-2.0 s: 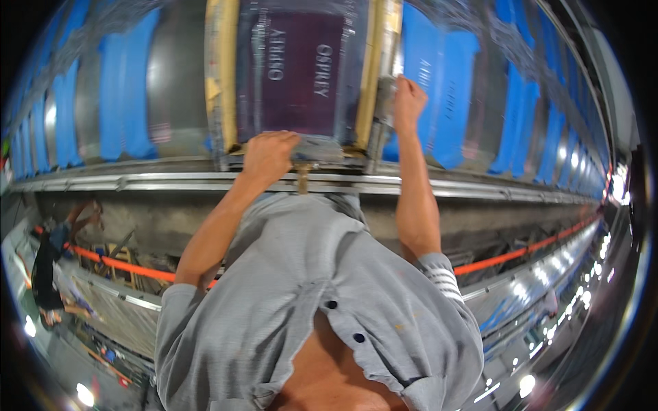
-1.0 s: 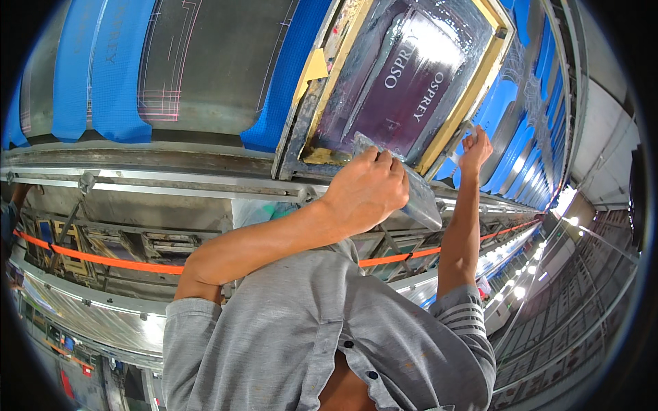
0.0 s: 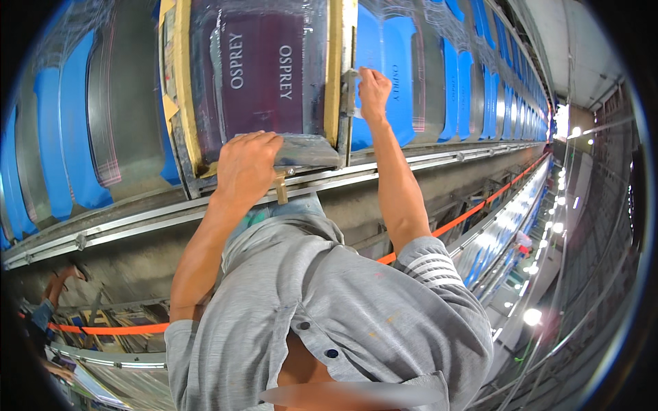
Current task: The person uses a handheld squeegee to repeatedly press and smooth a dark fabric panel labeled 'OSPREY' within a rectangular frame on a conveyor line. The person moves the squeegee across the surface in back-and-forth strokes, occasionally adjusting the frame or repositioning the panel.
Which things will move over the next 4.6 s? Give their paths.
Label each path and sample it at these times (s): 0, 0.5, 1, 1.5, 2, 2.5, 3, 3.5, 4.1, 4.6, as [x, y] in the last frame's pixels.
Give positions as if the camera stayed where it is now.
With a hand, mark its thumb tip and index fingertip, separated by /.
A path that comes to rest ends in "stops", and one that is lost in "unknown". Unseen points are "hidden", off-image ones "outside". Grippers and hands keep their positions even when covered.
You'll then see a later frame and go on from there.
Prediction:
gray handheld squeegee: [293, 151] [314, 130] [300, 129] [304, 76] [310, 22] [286, 138] [316, 139] [258, 149] [236, 143] [200, 146]
yellow-edged OSPREY printing screen frame: [262, 68] [350, 46] [318, 48] [339, 43] [339, 43] [339, 43] [334, 49] [243, 59] [234, 60] [215, 58]
left hand: [263, 155]/[277, 137] [287, 139]/[303, 122] [278, 139]/[290, 125] [286, 86]/[298, 70] [286, 24]/[294, 18] [263, 145]/[275, 130] [296, 144]/[307, 127] [235, 159]/[244, 141] [208, 156]/[221, 135] [175, 164]/[186, 143]
right hand: [363, 69]/[359, 81] [386, 46]/[383, 57] [371, 49]/[367, 54] [379, 73]/[375, 81] [330, 27]/[327, 23] [296, 139]/[296, 119] [387, 53]/[382, 62] [338, 56]/[332, 65] [313, 57]/[311, 70] [285, 50]/[281, 56]

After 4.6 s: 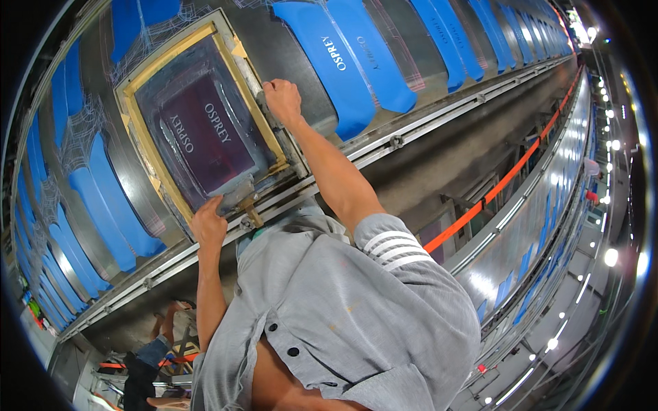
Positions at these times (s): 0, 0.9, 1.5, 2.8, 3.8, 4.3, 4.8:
gray handheld squeegee: [230, 195] [189, 281] [198, 315] [223, 187] [290, 175] [242, 74] [275, 156]
yellow-edged OSPREY printing screen frame: [199, 125] [155, 162] [141, 185] [203, 128] [223, 107] stops
left hand: [214, 217]/[218, 196] [179, 296]/[178, 272] [198, 319]/[185, 304] [218, 213]/[212, 187] [269, 182]/[274, 168] [223, 90]/[228, 81] [252, 162]/[260, 152]
right hand: [267, 84]/[269, 89] [210, 154]/[208, 155] [208, 187]/[209, 174] [291, 110]/[288, 112] [304, 158]/[299, 157] [263, 65]/[258, 65] [292, 137]/[288, 136]

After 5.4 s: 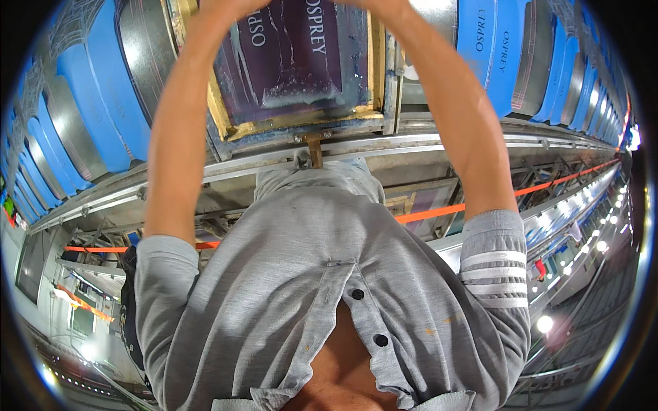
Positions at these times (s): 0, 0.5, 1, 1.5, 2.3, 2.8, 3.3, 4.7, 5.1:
gray handheld squeegee: [304, 65] [303, 56] outside [313, 100] [358, 74] [306, 96] [304, 91] [245, 130] [259, 130]
yellow-edged OSPREY printing screen frame: [288, 21] [288, 21] [288, 21] [288, 21] outside [307, 7] outside [258, 1] [276, 5]
left hand: outside [272, 54]/[278, 48] outside [288, 104]/[295, 95] [336, 77]/[338, 73] [275, 106]/[288, 84] [269, 103]/[284, 82] [219, 155]/[231, 123] [232, 155]/[245, 125]
right hand: outside [330, 42]/[322, 35] outside [338, 99]/[326, 83] outside outside outside/[397, 3] [345, 6]/[346, 14] [361, 4]/[359, 10]

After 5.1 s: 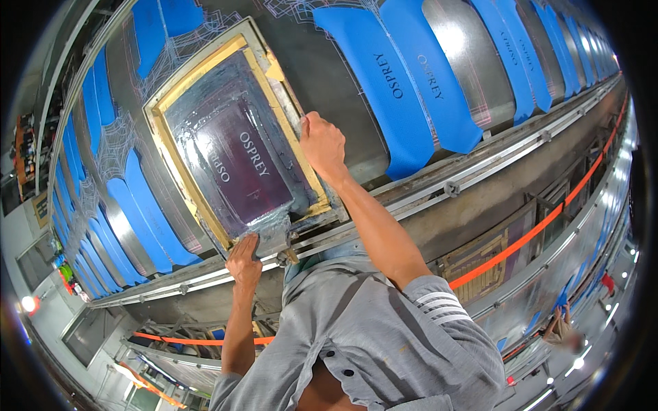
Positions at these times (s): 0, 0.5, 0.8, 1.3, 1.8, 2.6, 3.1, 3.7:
gray handheld squeegee: [267, 236] [255, 120] [245, 94] [301, 205] [256, 124] [241, 95] [285, 203] [280, 171]
yellow-edged OSPREY printing screen frame: [234, 154] [210, 175] stops
left hand: [250, 256]/[255, 234] [235, 132]/[241, 122] [230, 109]/[236, 99] [283, 204]/[287, 198] [240, 134]/[244, 126] [222, 113]/[227, 104] [267, 205]/[272, 194] [259, 174]/[264, 165]
right hand: [306, 120]/[309, 125] [321, 94]/[322, 79] [263, 93]/[260, 88] [315, 197]/[314, 193] [274, 117]/[270, 113] [260, 94]/[258, 90] [299, 193]/[297, 190] [294, 156]/[287, 152]

